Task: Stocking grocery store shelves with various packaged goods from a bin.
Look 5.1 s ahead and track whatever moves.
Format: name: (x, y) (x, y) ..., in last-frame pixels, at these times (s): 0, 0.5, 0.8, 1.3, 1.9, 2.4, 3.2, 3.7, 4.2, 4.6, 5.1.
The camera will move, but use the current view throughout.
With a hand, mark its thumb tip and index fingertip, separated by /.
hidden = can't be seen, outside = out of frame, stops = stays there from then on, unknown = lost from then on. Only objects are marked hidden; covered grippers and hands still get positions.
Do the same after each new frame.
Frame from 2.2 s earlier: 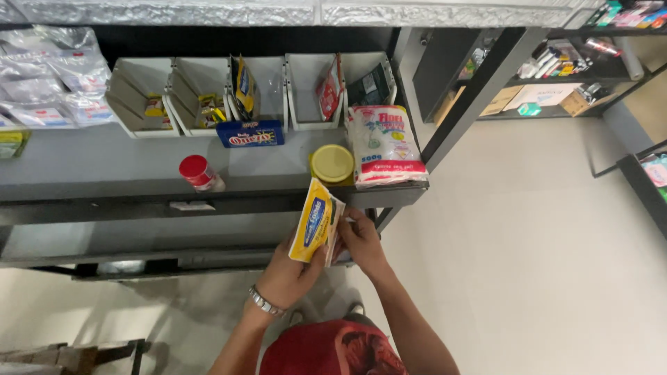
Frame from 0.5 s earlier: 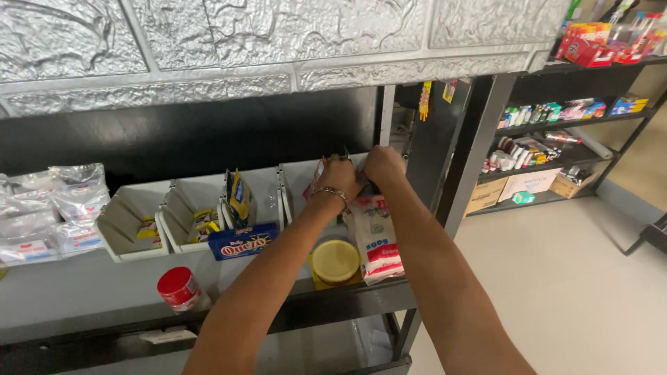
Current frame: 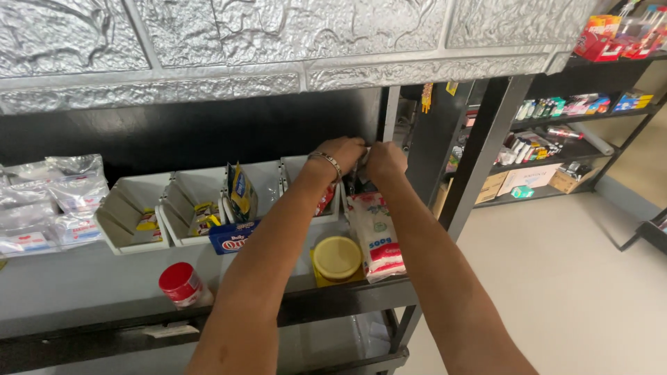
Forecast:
yellow Best Foods sandwich spread pouch: (361, 167) (360, 175) (360, 174) (360, 178) (354, 184) (353, 181) (336, 178) (335, 180) (344, 194) hidden hidden
left hand: (354, 156)/(363, 155) (343, 170)/(348, 173) (344, 170)/(353, 170) (341, 177)/(353, 176) (343, 173)/(351, 174) (341, 170)/(346, 170) (330, 171)/(334, 166) (329, 169)/(333, 166) (318, 197)/(322, 183) outside outside
right hand: (369, 162)/(375, 157) (374, 161)/(375, 157) (373, 153)/(376, 149) (381, 173)/(385, 166) (370, 179)/(377, 170) (361, 167)/(365, 170) (338, 166)/(338, 170) (328, 159)/(322, 177) (322, 156)/(335, 161) (200, 350)/(198, 342) outside

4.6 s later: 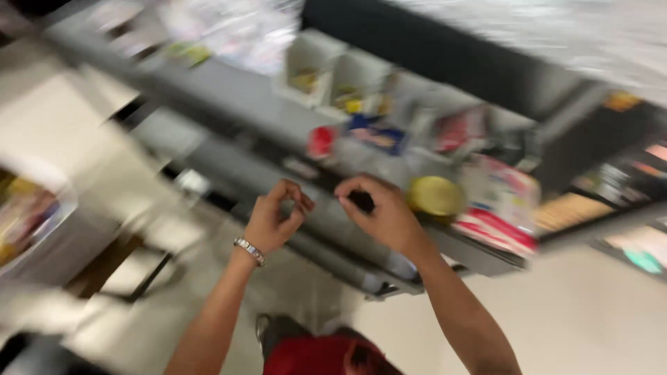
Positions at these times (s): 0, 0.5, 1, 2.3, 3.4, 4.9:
yellow Best Foods sandwich spread pouch: hidden hidden hidden (29, 225) (121, 295) outside
left hand: (301, 208)/(298, 200) (49, 287)/(39, 294) outside (36, 232)/(35, 233) (121, 261)/(126, 269) outside
right hand: (344, 198)/(347, 192) (115, 262)/(119, 257) (13, 272)/(14, 267) outside (135, 314)/(137, 306) outside

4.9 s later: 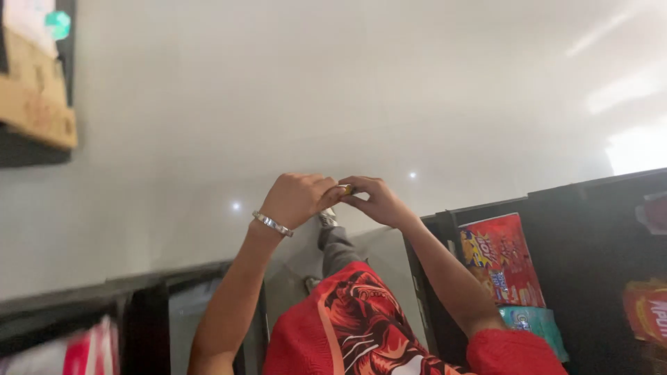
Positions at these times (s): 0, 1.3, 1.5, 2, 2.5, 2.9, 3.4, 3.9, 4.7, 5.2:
yellow Best Foods sandwich spread pouch: (345, 191) (231, 82) (165, 126) (123, 173) (61, 226) (49, 247) (46, 215) (50, 192) (51, 191) (39, 194)
left hand: (342, 189)/(330, 185) (237, 106)/(216, 102) (181, 147)/(151, 150) (151, 168)/(107, 198) (96, 216)/(55, 260) (87, 233)/(44, 278) (70, 210)/(14, 245) (58, 199)/(46, 205) (42, 193)/(44, 205) (17, 220)/(23, 221)
right hand: (345, 199)/(341, 185) (251, 89)/(238, 41) (187, 122)/(146, 80) (134, 163)/(79, 151) (54, 204)/(2, 206) (58, 216)/(21, 231) (75, 199)/(43, 206) (69, 185)/(53, 188) (43, 179)/(53, 190) (36, 174)/(26, 182)

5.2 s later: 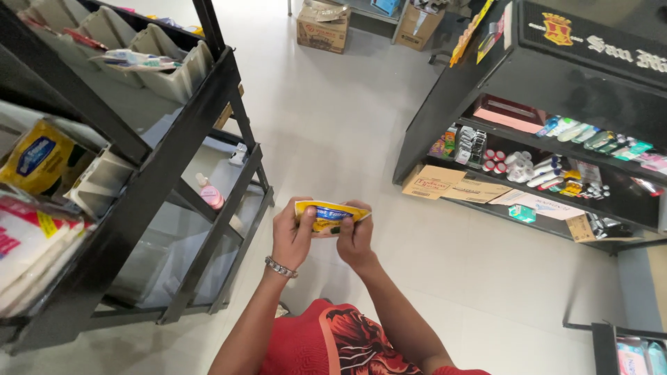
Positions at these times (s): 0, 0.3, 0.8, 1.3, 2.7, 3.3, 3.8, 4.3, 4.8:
yellow Best Foods sandwich spread pouch: (40, 159) (40, 159) (40, 159) (40, 159) (40, 159) (40, 159) outside outside hidden
yellow Best Foods sandwich spread pouch: (330, 217) (304, 203) (217, 191) (152, 205) (63, 147) (77, 142) (55, 129) (54, 126) (53, 136)
left hand: (309, 206)/(312, 203) (275, 196)/(285, 191) (203, 195)/(219, 184) (159, 210)/(165, 203) (68, 113)/(62, 107) (128, 149)/(124, 142) (96, 125)/(92, 123) (81, 124)/(78, 124) (57, 132)/(47, 122)
right hand: (346, 218)/(346, 206) (328, 199)/(333, 188) (257, 189)/(261, 182) (193, 213)/(189, 195) (135, 142)/(93, 148) (139, 138)/(102, 141) (118, 132)/(88, 131) (91, 120)/(89, 124) (89, 136)/(73, 121)

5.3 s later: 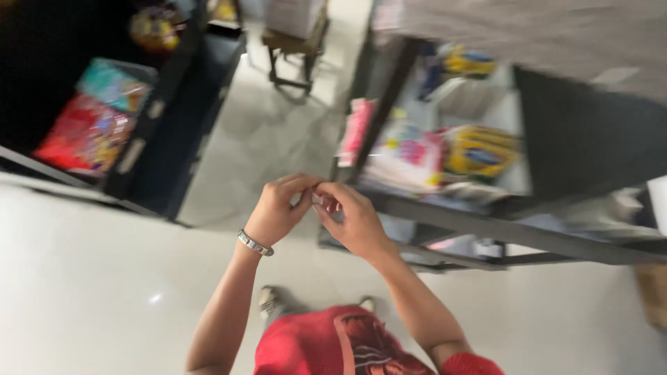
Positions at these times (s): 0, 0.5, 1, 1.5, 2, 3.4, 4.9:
yellow Best Foods sandwich spread pouch: hidden hidden hidden outside outside outside (288, 78)
left hand: (311, 195)/(322, 180) (189, 152)/(194, 138) (220, 27)/(227, 22) outside outside outside (309, 65)/(310, 72)
right hand: (316, 209)/(318, 189) (210, 168)/(200, 151) (232, 26)/(224, 24) outside outside outside (286, 111)/(295, 114)

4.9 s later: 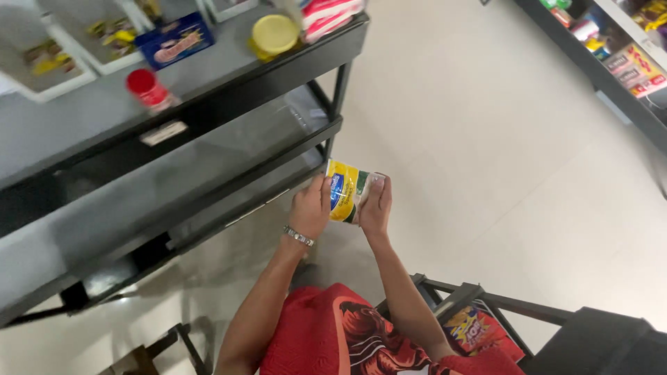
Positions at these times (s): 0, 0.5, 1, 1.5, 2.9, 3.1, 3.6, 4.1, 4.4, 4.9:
yellow Best Foods sandwich spread pouch: (351, 194) (453, 58) outside outside (202, 35) (198, 26) outside outside hidden hidden
left hand: (327, 180)/(325, 183) (436, 78)/(430, 75) outside outside (193, 89)/(179, 93) (187, 100)/(167, 95) (252, 75)/(238, 67) (331, 186)/(325, 188) (316, 248)/(310, 250) outside
right hand: (377, 180)/(366, 177) (440, 78)/(446, 51) outside outside (231, 47)/(213, 43) (231, 85)/(207, 77) (269, 74)/(249, 68) (336, 167)/(330, 178) (319, 227)/(317, 241) outside

